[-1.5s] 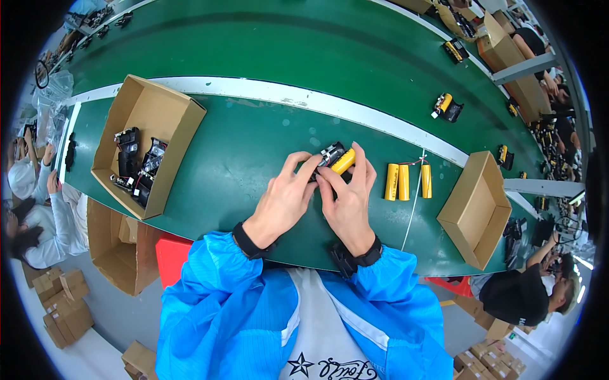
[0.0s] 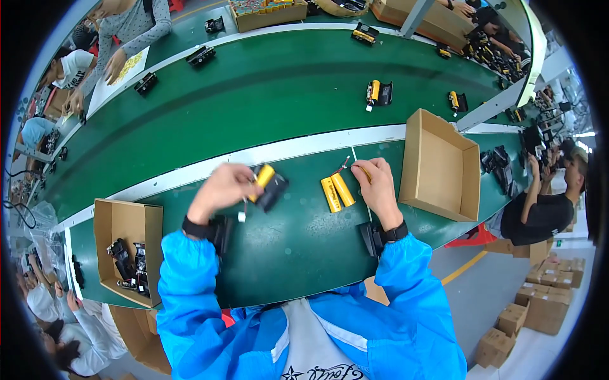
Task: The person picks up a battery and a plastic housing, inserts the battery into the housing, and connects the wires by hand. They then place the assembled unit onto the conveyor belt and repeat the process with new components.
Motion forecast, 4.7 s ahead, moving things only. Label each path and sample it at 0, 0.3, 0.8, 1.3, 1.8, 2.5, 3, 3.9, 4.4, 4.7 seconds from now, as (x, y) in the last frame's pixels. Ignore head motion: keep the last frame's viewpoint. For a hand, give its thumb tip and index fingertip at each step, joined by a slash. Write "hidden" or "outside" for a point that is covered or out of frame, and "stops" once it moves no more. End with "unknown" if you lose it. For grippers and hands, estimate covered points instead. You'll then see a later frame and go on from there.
yellow cylindrical battery: (264, 178) (215, 113) stops
black plastic housing: (270, 188) (223, 118) stops
yellow cylindrical battery: (366, 177) (368, 187) (377, 198) (374, 196) hidden hidden hidden (262, 256) (264, 251) (261, 249)
black plastic housing: (201, 56) (201, 56) (201, 56) (211, 53) (252, 217) (247, 214) (268, 215) (262, 216) stops
left hand: (257, 190)/(251, 183) (209, 119)/(201, 121) (212, 71)/(202, 63) (203, 72)/(199, 59) (236, 218)/(249, 208) (279, 245)/(273, 242) (267, 227)/(244, 214) (259, 231)/(241, 213) stops
right hand: (359, 172)/(360, 162) (366, 173)/(364, 173) (389, 174)/(374, 179) (386, 175)/(372, 174) (329, 204)/(323, 233) (280, 248)/(279, 255) (279, 215)/(274, 214) (261, 223)/(262, 219) (256, 221)/(256, 216) (258, 222)/(258, 213)

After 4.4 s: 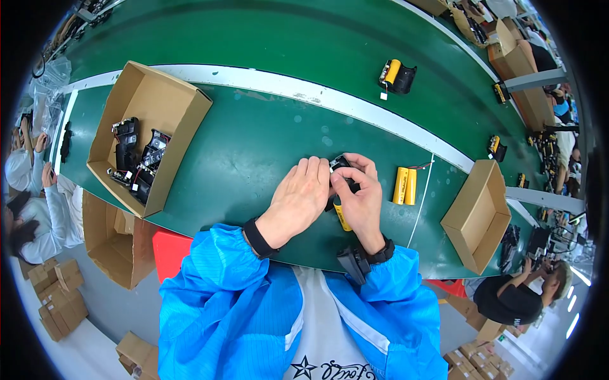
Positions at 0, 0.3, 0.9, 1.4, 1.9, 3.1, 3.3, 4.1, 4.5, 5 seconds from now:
yellow cylindrical battery: (343, 215) (339, 212) (381, 187) (377, 176) (366, 171) (370, 162) (377, 157) (399, 66) stops
black plastic housing: (341, 174) (340, 172) (355, 173) (356, 163) (357, 162) (361, 162) (363, 159) (402, 77) stops
yellow cylindrical battery: (411, 186) (411, 186) (411, 186) (411, 186) (411, 186) (411, 186) (411, 186) (423, 203) (388, 248) (374, 226)
black plastic housing: outside outside outside outside outside outside outside outside outside (359, 86)
left hand: (327, 184)/(323, 163) (330, 184)/(324, 162) (343, 185)/(331, 162) (335, 180)/(330, 154) (326, 187)/(336, 167) (338, 173)/(335, 148) (336, 167)/(330, 148) (369, 77)/(350, 68) (360, 11)/outside (329, 88)/(339, 71)
right hand: (333, 176)/(335, 171) (335, 178)/(339, 170) (377, 198)/(379, 182) (349, 190)/(357, 175) (336, 186)/(340, 168) (334, 187)/(353, 151) (327, 185)/(352, 153) (419, 198)/(413, 197) (389, 234)/(379, 247) (384, 199)/(371, 187)

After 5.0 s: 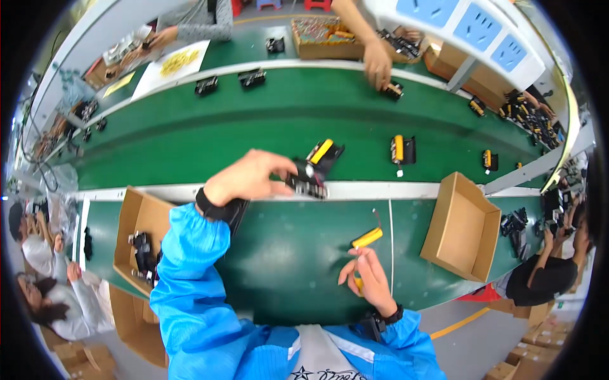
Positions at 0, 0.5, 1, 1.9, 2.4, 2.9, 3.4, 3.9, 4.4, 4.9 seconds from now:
yellow cylindrical battery: (359, 282) (341, 282) (331, 275) (323, 285) (317, 274) hidden hidden hidden (315, 281) (319, 262)
black plastic housing: (306, 180) (296, 257) (294, 265) (284, 268) (282, 269) (281, 264) (280, 262) (280, 261) (279, 263) (291, 259)
left hand: (286, 188)/(291, 169) (292, 249)/(273, 241) (300, 264)/(285, 234) (298, 259)/(291, 246) (291, 273)/(286, 240) (293, 270)/(285, 245) (289, 270)/(286, 247) (287, 271)/(286, 249) (292, 270)/(284, 246) (294, 269)/(283, 249)
right hand: (360, 259)/(346, 253) (334, 257)/(331, 257) (321, 248)/(317, 247) (315, 265)/(308, 265) (300, 261)/(299, 259) (298, 258)/(296, 255) (297, 256)/(295, 254) (295, 256)/(293, 257) (319, 289)/(319, 273) (312, 277)/(314, 258)

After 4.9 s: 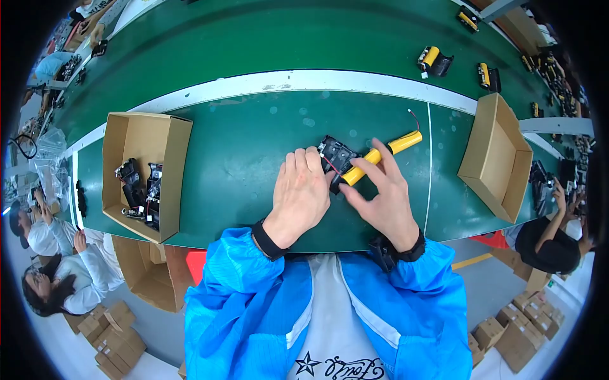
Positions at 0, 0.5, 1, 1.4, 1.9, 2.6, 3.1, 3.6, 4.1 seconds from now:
yellow cylindrical battery: (362, 167) (344, 165) (341, 168) (337, 165) (342, 170) (349, 180) (355, 165) (353, 22) (347, 27)
black plastic housing: (339, 160) (338, 158) (332, 162) (333, 161) (341, 169) (349, 182) (364, 174) (365, 29) (358, 30)
yellow cylindrical battery: (405, 142) (405, 142) (405, 142) (405, 142) (405, 142) (405, 142) (410, 139) (396, 137) (388, 151)
left hand: (327, 176)/(313, 151) (320, 179)/(311, 146) (312, 190)/(317, 172) (299, 185)/(311, 170) (301, 182)/(309, 158) (307, 175)/(310, 153) (326, 176)/(308, 157) (338, 49)/(318, 51) outside
right hand: (352, 186)/(356, 162) (327, 180)/(325, 163) (326, 180)/(327, 155) (313, 186)/(325, 157) (316, 183)/(324, 154) (319, 184)/(326, 151) (401, 143)/(421, 128) (405, 109)/(397, 115) (402, 115)/(397, 120)

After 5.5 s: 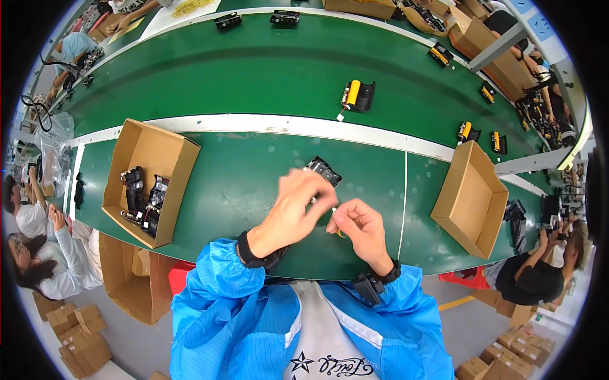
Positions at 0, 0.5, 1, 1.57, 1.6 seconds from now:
yellow cylindrical battery: (342, 231) (333, 196) (337, 221) (331, 217) (330, 217)
left hand: (328, 197)/(325, 183) (306, 196)/(302, 162) (311, 193)/(306, 164) (309, 188)/(305, 169) (309, 188)/(305, 169)
right hand: (336, 216)/(334, 215) (319, 182)/(321, 179) (318, 181)/(320, 176) stops

